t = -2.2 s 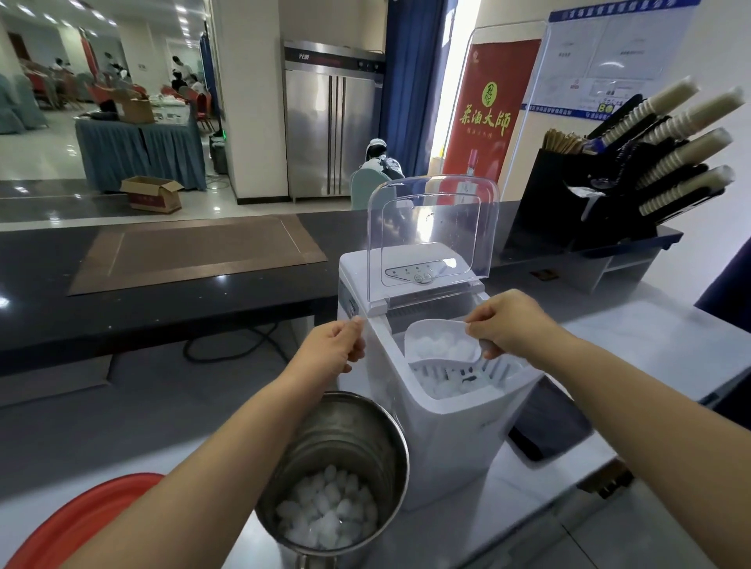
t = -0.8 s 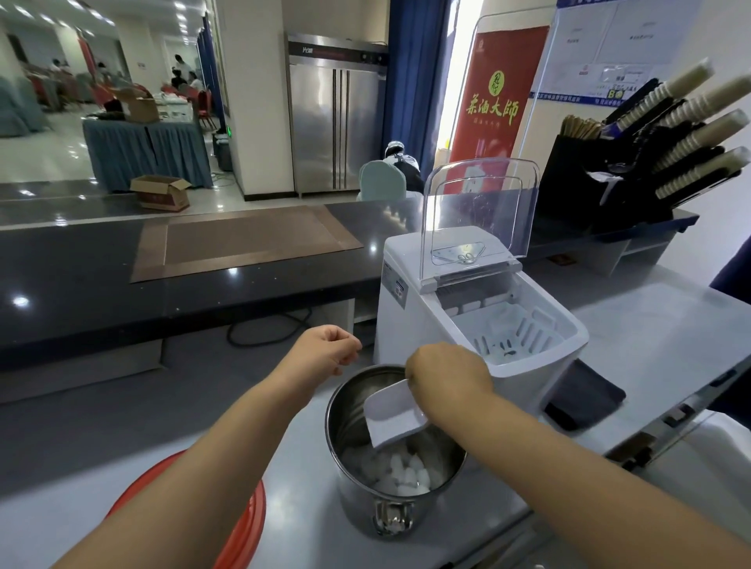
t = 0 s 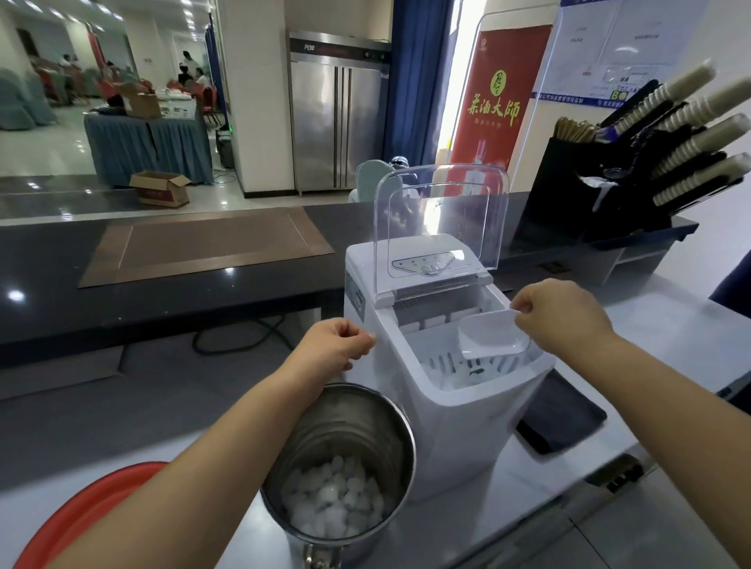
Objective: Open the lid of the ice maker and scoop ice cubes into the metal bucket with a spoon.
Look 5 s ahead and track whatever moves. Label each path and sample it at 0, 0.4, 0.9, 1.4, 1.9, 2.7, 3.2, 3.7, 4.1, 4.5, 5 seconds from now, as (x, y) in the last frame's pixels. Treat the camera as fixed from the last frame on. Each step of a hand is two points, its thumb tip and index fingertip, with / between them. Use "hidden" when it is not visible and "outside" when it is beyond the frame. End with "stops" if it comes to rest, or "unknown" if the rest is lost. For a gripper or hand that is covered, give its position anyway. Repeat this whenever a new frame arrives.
white plastic ice scoop: (493, 336) (483, 347) (453, 369) (450, 369) (447, 358) (451, 342) (385, 383) (329, 442) (322, 449) (370, 383) (481, 329)
left hand: (374, 336)/(368, 343) (392, 322)/(375, 330) (392, 325)/(376, 329) (391, 323)/(377, 329) (392, 322)/(377, 330) (387, 323)/(380, 340) (327, 360)/(320, 365) (297, 355)/(290, 368) (292, 361)/(285, 373) (322, 348)/(317, 359) (382, 327)/(373, 336)
right hand: (524, 308)/(511, 310) (499, 321)/(478, 319) (471, 337)/(462, 350) (466, 342)/(454, 351) (469, 340)/(459, 345) (478, 335)/(470, 336) (420, 371)/(410, 374) (372, 416)/(359, 416) (367, 417)/(353, 415) (409, 354)/(395, 363) (514, 306)/(501, 314)

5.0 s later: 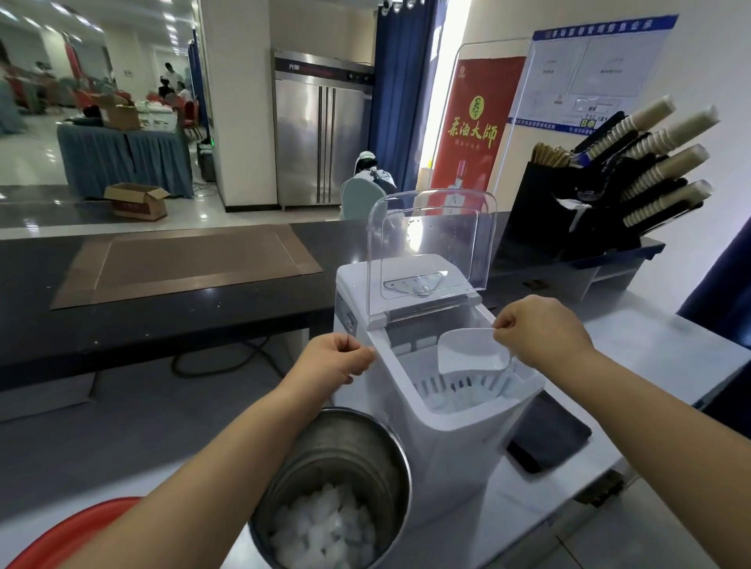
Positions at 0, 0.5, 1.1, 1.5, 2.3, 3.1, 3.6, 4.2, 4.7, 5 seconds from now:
white plastic ice scoop: (474, 351) (479, 355) (458, 380) (440, 399) (439, 377) (425, 345) (355, 417) (314, 478) (332, 473) (348, 451)
left hand: (376, 349)/(367, 359) (389, 340)/(368, 343) (387, 340)/(368, 349) (386, 340)/(368, 351) (383, 339)/(372, 353) (362, 346)/(356, 365) (302, 401)/(307, 399) (290, 417)/(307, 412) (301, 414)/(310, 409) (347, 376)/(342, 380)
right hand: (505, 328)/(493, 336) (503, 323)/(487, 325) (478, 343)/(470, 351) (448, 377)/(448, 382) (455, 359)/(452, 363) (450, 342)/(449, 347) (396, 407)/(389, 416) (353, 449)/(348, 445) (371, 436)/(366, 438) (378, 413)/(379, 416)

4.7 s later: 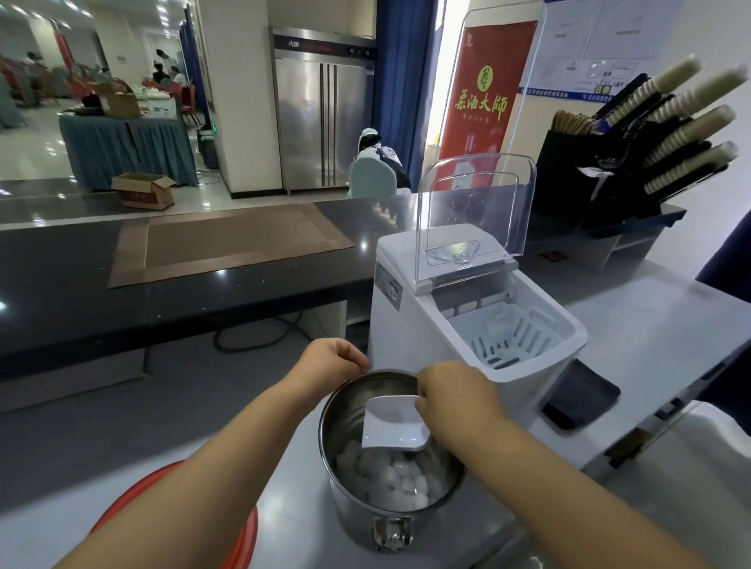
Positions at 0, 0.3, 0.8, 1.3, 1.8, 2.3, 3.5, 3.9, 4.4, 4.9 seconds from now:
white plastic ice scoop: (395, 424) (412, 403) (508, 297) (525, 321) (523, 336) (513, 339) (486, 361) (489, 350) (496, 329) (485, 321)
left hand: (358, 374)/(368, 368) (400, 338)/(396, 341) (428, 308)/(414, 321) (433, 300)/(423, 304) (430, 300)/(422, 304) (431, 300)/(424, 306) (430, 302)/(421, 306) (429, 300)/(420, 308) (431, 299)/(419, 309) (404, 301)/(400, 318)
right hand: (430, 390)/(425, 393) (437, 368)/(436, 371) (551, 278)/(546, 293) (545, 283)/(531, 289) (515, 303)/(518, 312) (524, 305)/(511, 310) (495, 340)/(498, 345) (506, 325)/(507, 332) (518, 310)/(520, 316) (509, 305)/(511, 313)

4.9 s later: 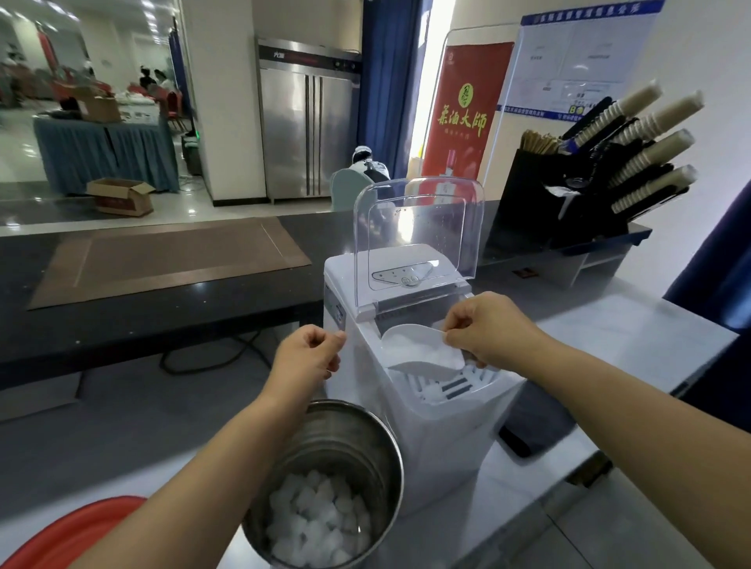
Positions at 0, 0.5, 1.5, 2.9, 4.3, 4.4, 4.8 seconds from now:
white plastic ice scoop: (422, 352) (353, 433) (329, 454) (460, 367) (429, 386) (432, 383) (430, 379)
left hand: (341, 330)/(336, 348) (283, 350)/(283, 369) (279, 355)/(278, 373) (374, 333)/(361, 340) stops
right hand: (449, 335)/(448, 344) (403, 413)/(394, 428) (360, 411)/(353, 414) (472, 326)/(461, 336) (446, 343)/(433, 347) stops

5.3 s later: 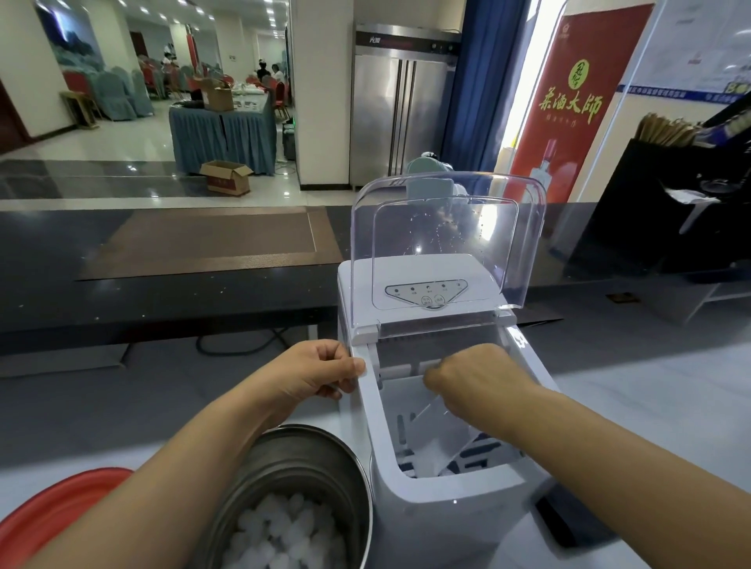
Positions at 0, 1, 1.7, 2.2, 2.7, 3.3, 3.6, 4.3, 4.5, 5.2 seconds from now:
white plastic ice scoop: (441, 435) (501, 428) (441, 458) (436, 454) (444, 414) (408, 412) (334, 470) (252, 558) (259, 549) (425, 393)
left hand: (367, 367)/(349, 373) (367, 364)/(347, 371) (367, 365)/(343, 375) (367, 366)/(343, 372) (366, 367)/(339, 372) (320, 363)/(298, 381) (285, 381)/(262, 400) (227, 416)/(196, 437) (224, 414)/(197, 434) (326, 380)/(300, 395)
right hand: (455, 378)/(439, 385) (483, 373)/(478, 383) (472, 422)/(474, 431) (459, 437)/(460, 438) (476, 403)/(473, 409) (450, 409)/(448, 419) (391, 478)/(381, 492) (305, 515)/(302, 506) (306, 493)/(303, 489) (479, 356)/(478, 369)

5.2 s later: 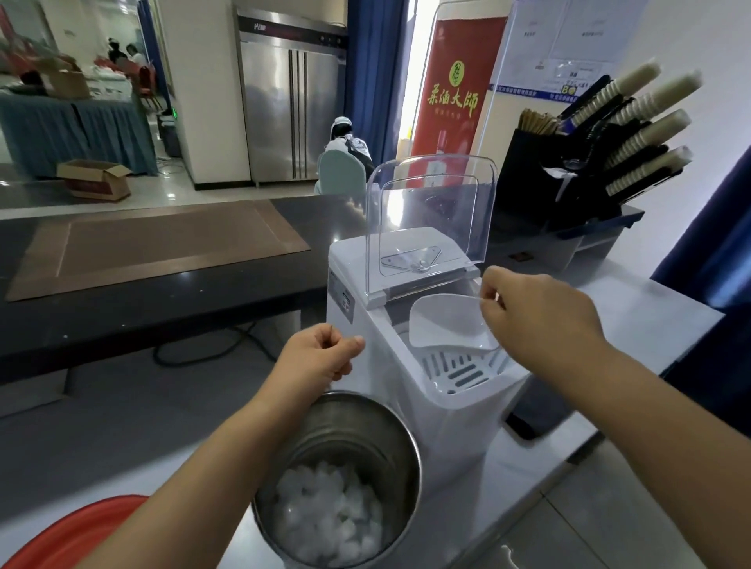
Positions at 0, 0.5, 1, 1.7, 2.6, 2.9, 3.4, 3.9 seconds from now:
white plastic ice scoop: (453, 324) (476, 347) (454, 355) (440, 363) (430, 345) (428, 346) (429, 342) (459, 349)
left hand: (360, 338)/(342, 354) (380, 300)/(363, 319) (378, 301)/(364, 313) (383, 302)/(358, 321) (369, 304)/(359, 320) stops
right hand: (491, 287)/(490, 297) (482, 303)/(475, 312) (462, 320)/(459, 323) (449, 327)/(448, 335) (452, 333)/(438, 333) (444, 326)/(434, 333) (447, 328)/(436, 330) (469, 313)/(453, 321)

